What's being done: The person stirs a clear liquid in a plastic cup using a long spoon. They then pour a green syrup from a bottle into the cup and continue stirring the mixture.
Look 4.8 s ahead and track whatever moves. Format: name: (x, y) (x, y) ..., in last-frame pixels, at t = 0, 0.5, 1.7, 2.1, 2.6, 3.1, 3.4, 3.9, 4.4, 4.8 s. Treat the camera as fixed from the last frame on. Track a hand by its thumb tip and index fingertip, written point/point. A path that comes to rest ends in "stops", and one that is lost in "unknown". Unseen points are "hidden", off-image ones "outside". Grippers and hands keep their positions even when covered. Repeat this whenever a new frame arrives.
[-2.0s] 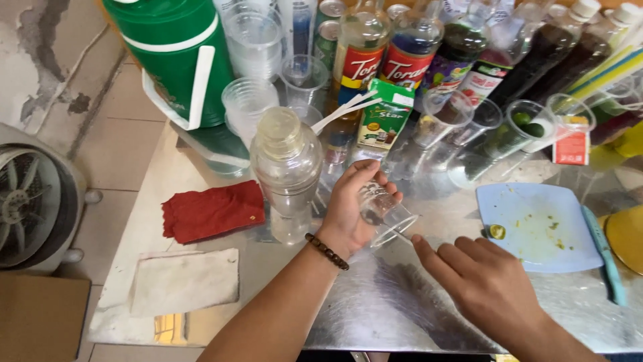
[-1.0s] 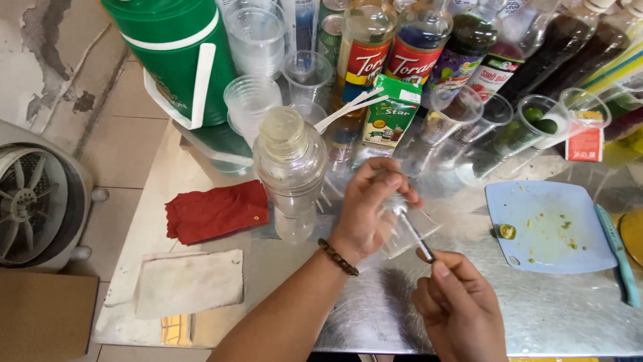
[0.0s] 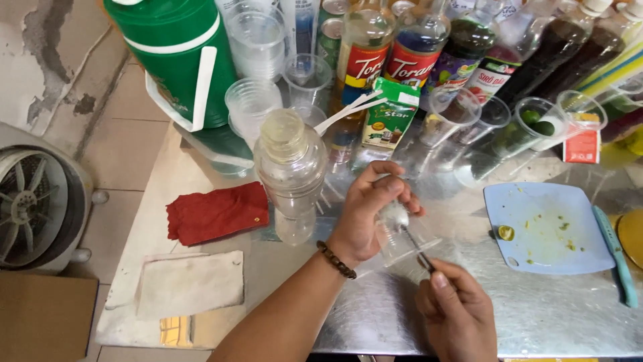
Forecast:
clear plastic cup: (402, 231) (402, 230) (393, 205) (402, 203) (400, 197) (393, 198) (383, 194) (393, 196) (395, 191) (389, 206)
long metal spoon: (418, 251) (421, 252) (414, 254) (417, 226) (434, 214) (427, 218) (403, 237) (413, 237) (417, 240) (401, 244)
left hand: (400, 184)/(402, 173) (398, 183)/(402, 174) (380, 171)/(388, 162) (393, 181)/(391, 154) (376, 165)/(407, 167) (376, 161)/(395, 166) (349, 153)/(386, 162) (388, 170)/(395, 157) (368, 160)/(387, 147) (369, 167)/(395, 156)
right hand: (437, 279)/(429, 260) (441, 280)/(430, 263) (434, 286)/(426, 268) (428, 253)/(422, 237) (450, 233)/(446, 221) (444, 243)/(439, 225) (432, 262)/(420, 246) (435, 263)/(428, 244) (436, 268)/(435, 250) (418, 273)/(414, 254)

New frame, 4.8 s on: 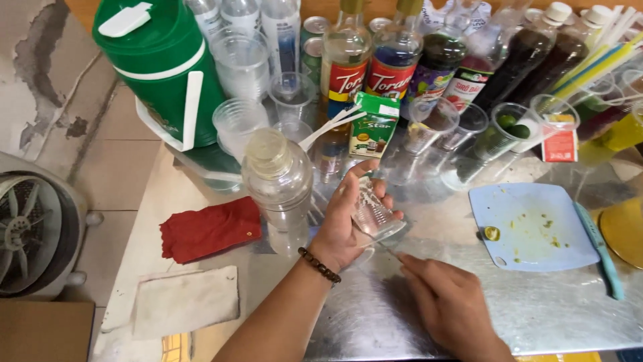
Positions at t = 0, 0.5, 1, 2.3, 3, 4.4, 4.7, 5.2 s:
clear plastic cup: (373, 213) (379, 212) (372, 213) (383, 199) (412, 218) (414, 214) (413, 206) (402, 200)
long metal spoon: (387, 249) (396, 250) (385, 253) hidden (434, 211) (447, 195) (443, 198) (422, 194)
left hand: (351, 177)/(376, 165) (355, 181)/(364, 158) (356, 173)/(367, 166) (357, 174)/(364, 161) (399, 196)/(412, 220) (418, 236)/(406, 171) (422, 231)/(398, 171) (413, 223)/(381, 158)
right hand: (405, 276)/(399, 258) (415, 272)/(408, 260) (410, 279)/(404, 260) (433, 272)/(424, 255) (484, 215)/(475, 207) (485, 199)/(512, 195) (481, 215)/(518, 206) (459, 200)/(489, 144)

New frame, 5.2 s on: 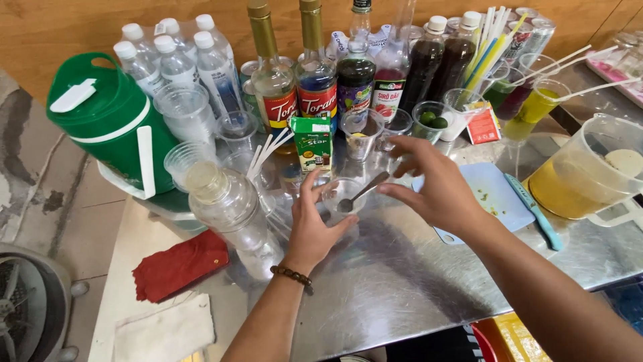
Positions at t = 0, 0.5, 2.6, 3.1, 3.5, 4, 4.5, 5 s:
clear plastic cup: (343, 201) (373, 227) outside (374, 211) (366, 235) (360, 242) (363, 252) (365, 246)
long metal spoon: (364, 190) (364, 190) outside (434, 191) (398, 227) (401, 243) (408, 242) (409, 228)
left hand: (356, 220)/(317, 169) (390, 276)/(346, 216) unknown
right hand: (381, 190)/(391, 139) (510, 256)/(515, 209) outside (458, 183)/(413, 156) (440, 238)/(425, 228) (437, 248)/(416, 243) (428, 230)/(414, 240) (428, 215)/(414, 227)

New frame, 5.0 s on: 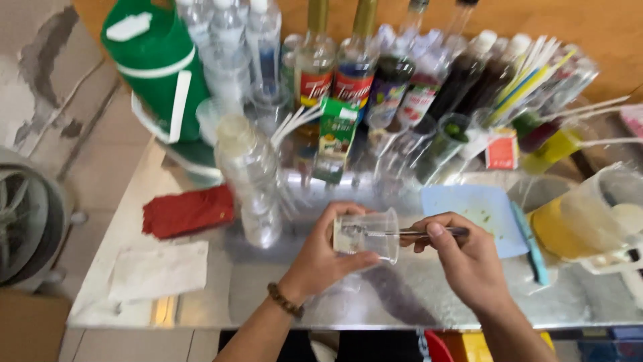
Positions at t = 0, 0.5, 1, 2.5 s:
clear plastic cup: (367, 235) (361, 203) (354, 206) hidden
long metal spoon: (407, 233) (381, 195) (381, 195) hidden
dark green syrup bottle with purple label: (390, 84) (390, 84) (390, 84) (359, 241)
left hand: (376, 259)/(361, 217) (365, 224)/(361, 184) (335, 198)/(344, 176) (377, 298)/(351, 216)
right hand: (429, 223)/(413, 232) (453, 113)/(480, 74) outside (370, 88)/(369, 101)

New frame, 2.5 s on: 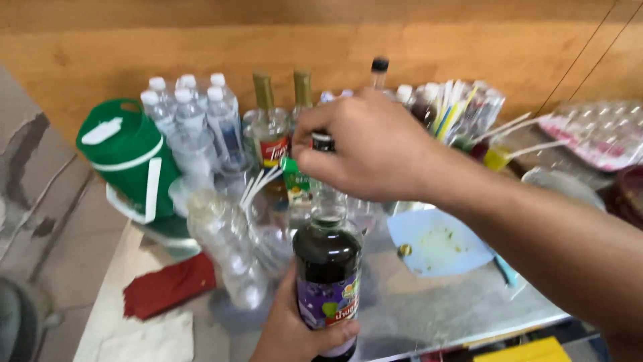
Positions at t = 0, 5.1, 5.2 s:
dark green syrup bottle with purple label: (328, 274) (324, 308) (326, 302)
left hand: (354, 324)/(322, 254) (356, 341)/(311, 281) (357, 336)/(313, 281)
right hand: (301, 150)/(306, 158) (290, 286)/(347, 241) (281, 287)/(342, 236)

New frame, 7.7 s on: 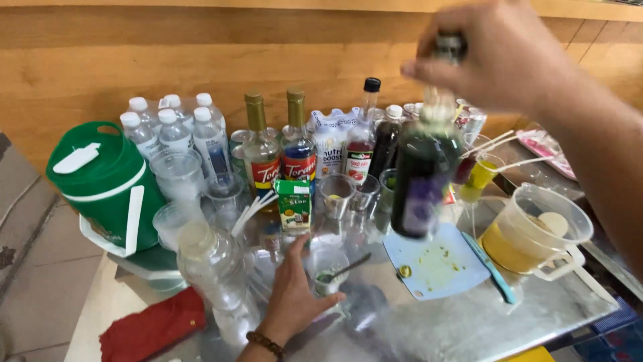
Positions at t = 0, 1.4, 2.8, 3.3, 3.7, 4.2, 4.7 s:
clear plastic cup: (328, 270) (314, 265) (333, 289) (332, 289) (330, 291) (327, 286) (327, 284)
long metal spoon: (346, 268) (346, 268) (341, 304) (339, 285) (334, 304) (332, 299) (336, 283)
dark green syrup bottle with purple label: (426, 166) (331, 161) stops
left hand: (345, 299)/(306, 235) (331, 280)/(307, 244) (341, 305)/(339, 273) (341, 306)/(341, 274) (339, 307)/(338, 274) (339, 295)/(335, 267) (336, 292)/(329, 267)
right hand: (401, 72)/(424, 68) (363, 106)/(363, 90) (349, 295)/(360, 299) (355, 286)/(365, 299) (354, 295)/(354, 303) (353, 295)/(343, 292) (357, 292)/(347, 290)

